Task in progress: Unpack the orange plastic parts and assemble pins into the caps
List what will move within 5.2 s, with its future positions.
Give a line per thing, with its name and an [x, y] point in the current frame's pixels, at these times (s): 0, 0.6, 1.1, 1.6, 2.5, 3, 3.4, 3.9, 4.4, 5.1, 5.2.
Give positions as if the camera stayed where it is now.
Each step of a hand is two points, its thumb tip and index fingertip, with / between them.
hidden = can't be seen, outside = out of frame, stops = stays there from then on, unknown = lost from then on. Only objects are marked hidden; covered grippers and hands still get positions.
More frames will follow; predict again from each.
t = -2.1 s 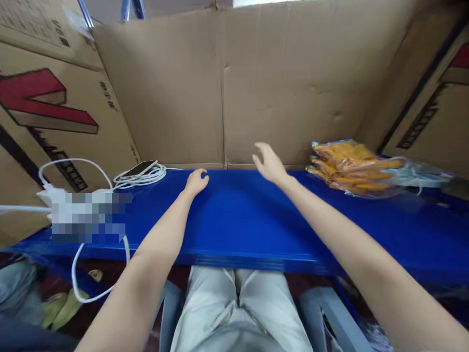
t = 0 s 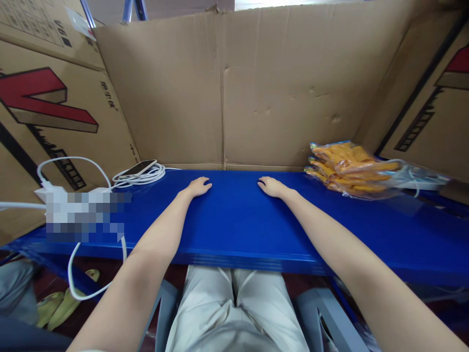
clear plastic bag with colorful header: [342, 154] [342, 154] [342, 154] [342, 154] [342, 154] [342, 154] [342, 154] [342, 154] [340, 154] [269, 141] [256, 156]
bunch of orange plastic parts: [342, 154] [342, 154] [342, 154] [342, 154] [342, 154] [342, 154] [342, 154] [342, 154] [341, 155] [268, 141] [256, 156]
white charging cable: [73, 288] [73, 288] [73, 288] [73, 288] hidden hidden hidden [79, 264] stops
right hand: [258, 183]/[257, 181] [258, 183]/[257, 181] [258, 183]/[257, 182] [258, 183]/[258, 182] [258, 183]/[258, 180] [258, 183]/[258, 180] [258, 183]/[258, 180] [304, 152]/[306, 147] [331, 153]/[337, 151] [275, 142]/[276, 133] [262, 158]/[258, 150]

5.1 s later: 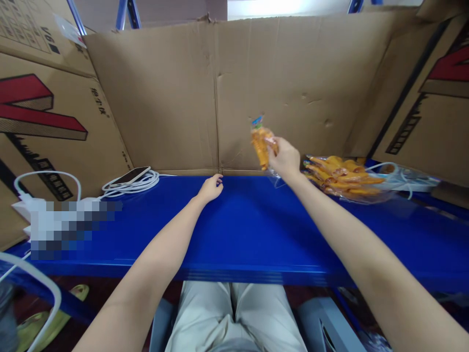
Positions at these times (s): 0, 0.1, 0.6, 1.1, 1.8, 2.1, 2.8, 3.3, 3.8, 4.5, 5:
clear plastic bag with colorful header: [264, 147] [251, 162] [245, 181] [245, 182] [239, 181] [239, 180] [240, 174] [243, 174] [242, 170] [244, 170] [246, 164]
bunch of orange plastic parts: [262, 147] [251, 162] [246, 181] [245, 182] [239, 181] [239, 179] [240, 174] stops
left hand: [220, 184]/[224, 177] [221, 184]/[222, 173] [231, 187]/[228, 186] [229, 182]/[226, 186] [226, 188]/[225, 183] [223, 176]/[225, 177] [226, 176]/[222, 166] [227, 172]/[231, 172] [227, 168]/[232, 167] [230, 171]/[236, 172] [239, 172]/[242, 167]
right hand: [270, 147]/[271, 139] [257, 164]/[254, 155] [260, 187]/[254, 176] [259, 189]/[257, 176] [250, 184]/[249, 177] [249, 174]/[248, 180] [257, 162]/[252, 172] [260, 160]/[252, 171] [251, 169]/[249, 169] [255, 166]/[253, 170] [264, 163]/[257, 158]

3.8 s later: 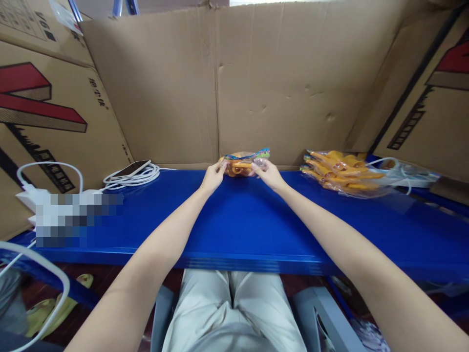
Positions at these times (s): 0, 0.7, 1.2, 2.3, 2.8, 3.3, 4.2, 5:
clear plastic bag with colorful header: [243, 163] [244, 163] [247, 157] [253, 138] [246, 149] [242, 156] [240, 165] [245, 179]
left hand: [228, 162]/[232, 161] [230, 165]/[237, 165] [239, 166]/[242, 161] [237, 165]/[239, 143] [209, 151]/[222, 153] [222, 165]/[224, 158] [226, 159]/[226, 166] [223, 157]/[224, 166]
right hand: [251, 163]/[250, 163] [255, 159]/[254, 163] [265, 157]/[258, 151] [289, 131]/[266, 130] [259, 160]/[260, 147] [261, 154]/[259, 155] [255, 150]/[254, 154] [262, 157]/[262, 164]

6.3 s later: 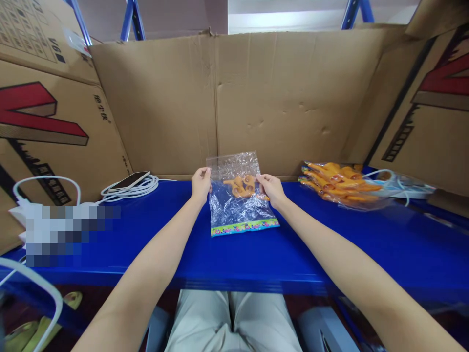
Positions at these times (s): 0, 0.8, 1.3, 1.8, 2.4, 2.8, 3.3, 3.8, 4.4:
clear plastic bag with colorful header: [239, 194] [235, 177] [236, 175] [246, 167] [251, 166] [247, 155] [168, 145] [152, 161] [135, 177]
left hand: [210, 168]/[212, 171] [212, 168]/[215, 172] [213, 167]/[213, 170] [227, 176]/[216, 160] [236, 192]/[259, 179] [233, 182]/[250, 172] [167, 171]/[183, 162] unknown
right hand: [255, 173]/[257, 181] [253, 172]/[257, 182] [255, 172]/[258, 182] [263, 166]/[263, 175] [266, 164]/[264, 169] [264, 164]/[261, 158] [244, 195]/[239, 179] [244, 199]/[238, 190] [253, 195]/[240, 188]

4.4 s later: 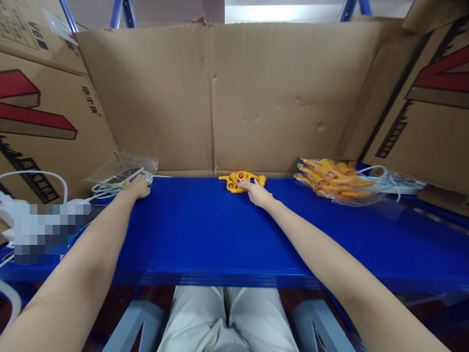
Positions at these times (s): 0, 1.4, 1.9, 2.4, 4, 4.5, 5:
clear plastic bag with colorful header: [333, 171] [328, 171] [252, 153] [238, 160] [232, 155] [244, 112] [228, 154]
bunch of orange plastic parts: [331, 171] [327, 170] [244, 152] [232, 161] [232, 167] [227, 183] [227, 183]
left hand: [148, 187]/[151, 186] [217, 169]/[219, 165] [225, 178]/[217, 162] unknown
right hand: [248, 191]/[235, 184] [318, 158]/[302, 164] [272, 144]/[256, 156] [259, 144]/[251, 155] [248, 129]/[247, 136] [293, 89]/[266, 94] [261, 150]/[255, 156]

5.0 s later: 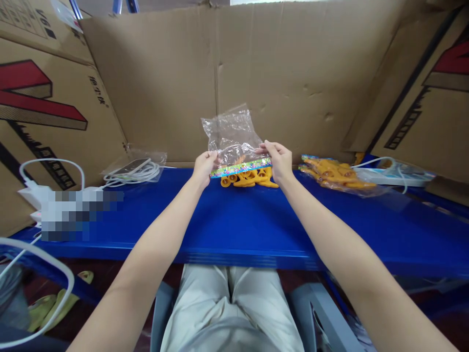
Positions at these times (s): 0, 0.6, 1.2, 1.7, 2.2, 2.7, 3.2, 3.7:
clear plastic bag with colorful header: [234, 143] [242, 156] [237, 163] [237, 170] [236, 172] [235, 172] [237, 170] [255, 154]
right hand: [266, 139]/[260, 147] [258, 148]/[253, 158] [261, 154]/[259, 157] [257, 152]/[261, 158] [254, 154]/[259, 161] [252, 153]/[256, 160] [253, 153]/[254, 156] [275, 143]/[273, 152]

